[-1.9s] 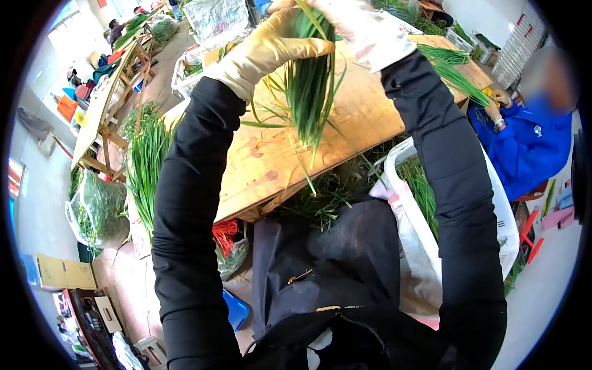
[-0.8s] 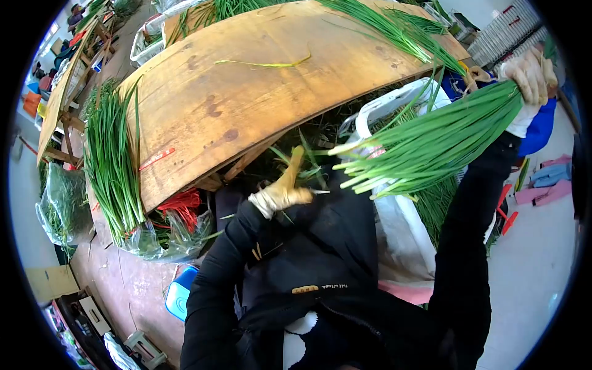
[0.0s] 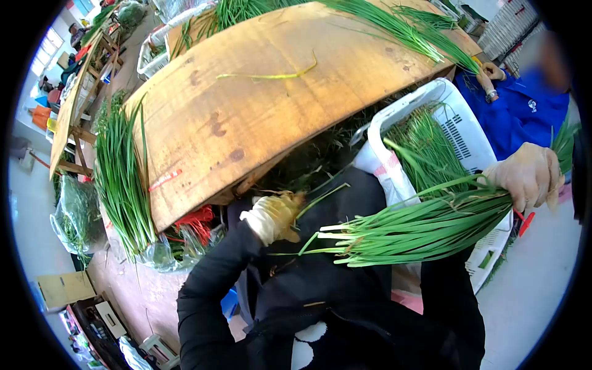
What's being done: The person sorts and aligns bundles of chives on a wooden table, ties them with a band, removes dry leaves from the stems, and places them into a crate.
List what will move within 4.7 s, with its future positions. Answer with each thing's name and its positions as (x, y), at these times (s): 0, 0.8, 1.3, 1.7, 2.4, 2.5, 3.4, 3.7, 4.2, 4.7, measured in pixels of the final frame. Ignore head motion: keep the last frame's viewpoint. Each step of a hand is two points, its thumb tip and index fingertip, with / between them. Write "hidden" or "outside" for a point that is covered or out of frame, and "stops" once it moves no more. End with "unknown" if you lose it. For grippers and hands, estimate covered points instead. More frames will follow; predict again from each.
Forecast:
bunch of green chives: (435, 225) (432, 158) (332, 145) (237, 175) (267, 199) (268, 204) (202, 192) (229, 192) (218, 197) (238, 201)
left hand: (297, 226)/(293, 204) (298, 227)/(303, 216) (345, 99)/(319, 54) (157, 135)/(173, 102) (207, 173)/(217, 156) (214, 181)/(220, 162) (136, 181)/(143, 160) (166, 177)/(175, 157) (148, 181)/(156, 158) (179, 185)/(186, 164)
right hand: (560, 185)/(549, 215) (505, 68)/(505, 86) (296, 49)/(293, 48) (329, 199)/(338, 150) (356, 172)/(344, 168) (358, 165)/(344, 164) (337, 202)/(336, 168) (310, 185)/(340, 134) (393, 153)/(384, 161) (288, 191)/(313, 161)

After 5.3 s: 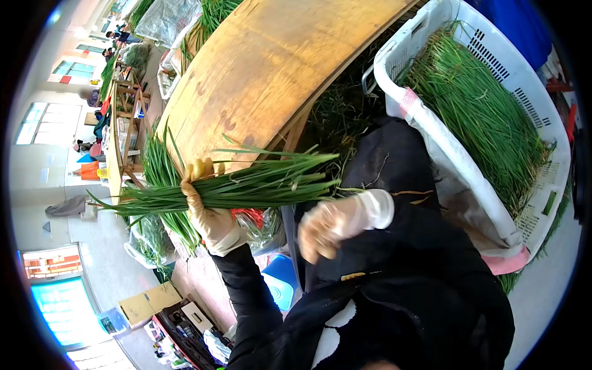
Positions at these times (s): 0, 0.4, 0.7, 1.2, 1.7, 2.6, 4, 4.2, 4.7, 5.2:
bunch of green chives: (242, 187) (242, 187) (251, 194) (219, 196) (238, 194) (237, 214) (279, 105) (279, 108) (295, 87) (327, 51)
left hand: (183, 192)/(190, 169) (181, 194)/(186, 169) (180, 194)/(184, 171) (156, 222)/(155, 205) (163, 221)/(165, 205) (160, 223)/(180, 226) (227, 167)/(224, 155) (280, 180)/(263, 174) (281, 199)/(285, 166) (321, 200)/(319, 132)
right hand: (311, 236)/(312, 246) (289, 184)/(275, 158) (273, 292)/(262, 287) (410, 245)/(388, 242) (294, 190)/(293, 178) (313, 218)/(293, 197) (315, 150)/(302, 164) (312, 150)/(297, 166) (342, 145)/(326, 145) (361, 122)/(331, 118)

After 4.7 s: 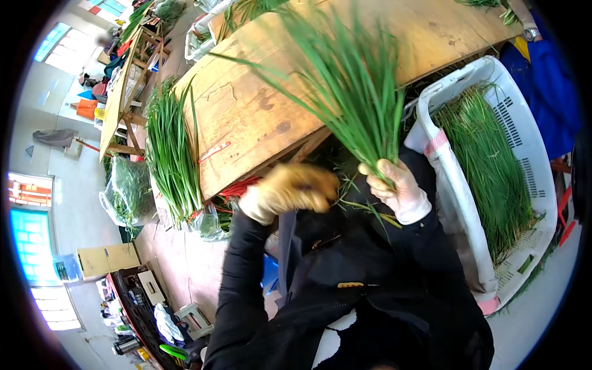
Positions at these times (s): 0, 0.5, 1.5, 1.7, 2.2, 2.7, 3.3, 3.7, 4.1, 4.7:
bunch of green chives: (356, 92) (403, 74) (326, 94) (323, 93) (321, 89) (320, 77) (320, 77) (320, 77) (320, 77) (331, 82)
left hand: (311, 195)/(321, 163) (361, 207)/(371, 143) (313, 136)/(348, 132) (329, 138)/(355, 129) (336, 142)/(354, 135) (336, 187)/(330, 180) (373, 99)/(393, 80) (372, 100)/(387, 74) (373, 100)/(390, 80) (347, 69)/(355, 48)
right hand: (388, 161)/(369, 156) (421, 148)/(389, 134) (394, 98)/(391, 74) (361, 80)/(357, 75) (402, 152)/(379, 124) (437, 62)/(426, 59) (439, 3)/(428, 8) (428, 109)/(417, 89) (436, 72)/(434, 76) (403, 88)/(404, 96)

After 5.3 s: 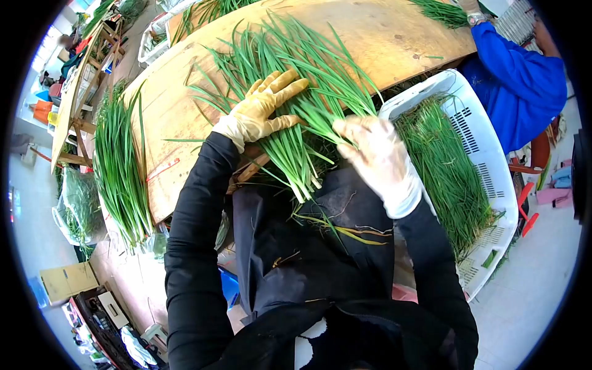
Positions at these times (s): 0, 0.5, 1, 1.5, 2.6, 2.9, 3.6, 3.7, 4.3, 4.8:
left hand: (295, 120)/(308, 83) (303, 125)/(300, 77) (299, 125)/(297, 71) (296, 123)/(299, 73) (302, 123)/(298, 76) (301, 124)/(297, 76) (299, 122)/(299, 78) (301, 120)/(301, 76) (316, 110)/(334, 89) (314, 114)/(322, 101)
right hand: (343, 148)/(341, 125) (346, 140)/(350, 129) (331, 144)/(328, 144) (313, 143)/(317, 156) (322, 136)/(325, 134) (354, 216)/(345, 210) (387, 136)/(380, 135) (396, 97)/(395, 109) (373, 114)/(371, 117) (415, 86)/(406, 99)

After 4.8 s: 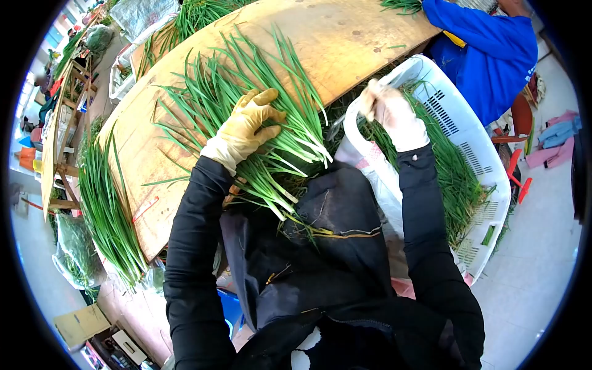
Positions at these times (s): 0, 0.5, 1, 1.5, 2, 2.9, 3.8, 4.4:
bunch of green chives: (254, 116) (254, 116) (228, 122) (319, 36) (308, 4) (359, 37) (299, 37) (299, 37)
left hand: (276, 132)/(282, 118) (252, 229)/(257, 220) (275, 157)/(294, 147) (190, 176)/(180, 155) (196, 180)/(167, 154) (203, 176)/(176, 149) (221, 175)/(213, 159) (313, 149)/(301, 112)
right hand: (375, 84)/(367, 99) (335, 122)/(331, 129) (280, 177)/(278, 148) (340, 75)/(343, 76) (300, 21)/(301, 26) (468, 61)/(442, 39) (406, 165)/(416, 140) (406, 137)/(416, 127)

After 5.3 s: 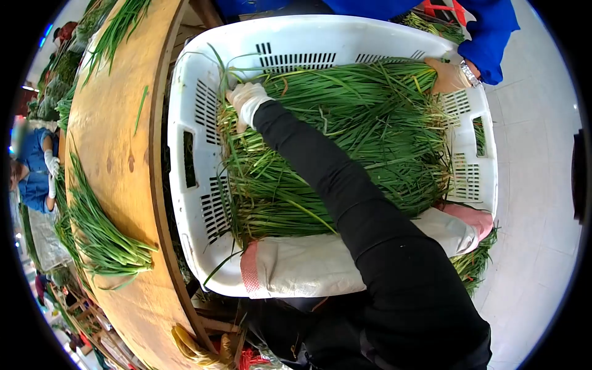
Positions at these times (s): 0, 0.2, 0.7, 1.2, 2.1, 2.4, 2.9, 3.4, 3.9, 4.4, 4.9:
bunch of chives with yellow leaves: (301, 92) (301, 92) (288, 105) (300, 96) (281, 182) (244, 304) (174, 359) (177, 352) hidden hidden hidden
left hand: (228, 335)/(178, 328) (228, 335)/(179, 329) (221, 337)/(179, 333) (244, 173)/(224, 131) (209, 283)/(306, 227) outside/(263, 366) (192, 361)/outside (148, 367)/(148, 357) unknown
right hand: (241, 126)/(235, 97) (242, 123)/(239, 98) (242, 102)/(248, 80) (225, 120)/(228, 96) (226, 321)/(214, 313) outside (223, 362)/outside (157, 358)/(152, 328) unknown

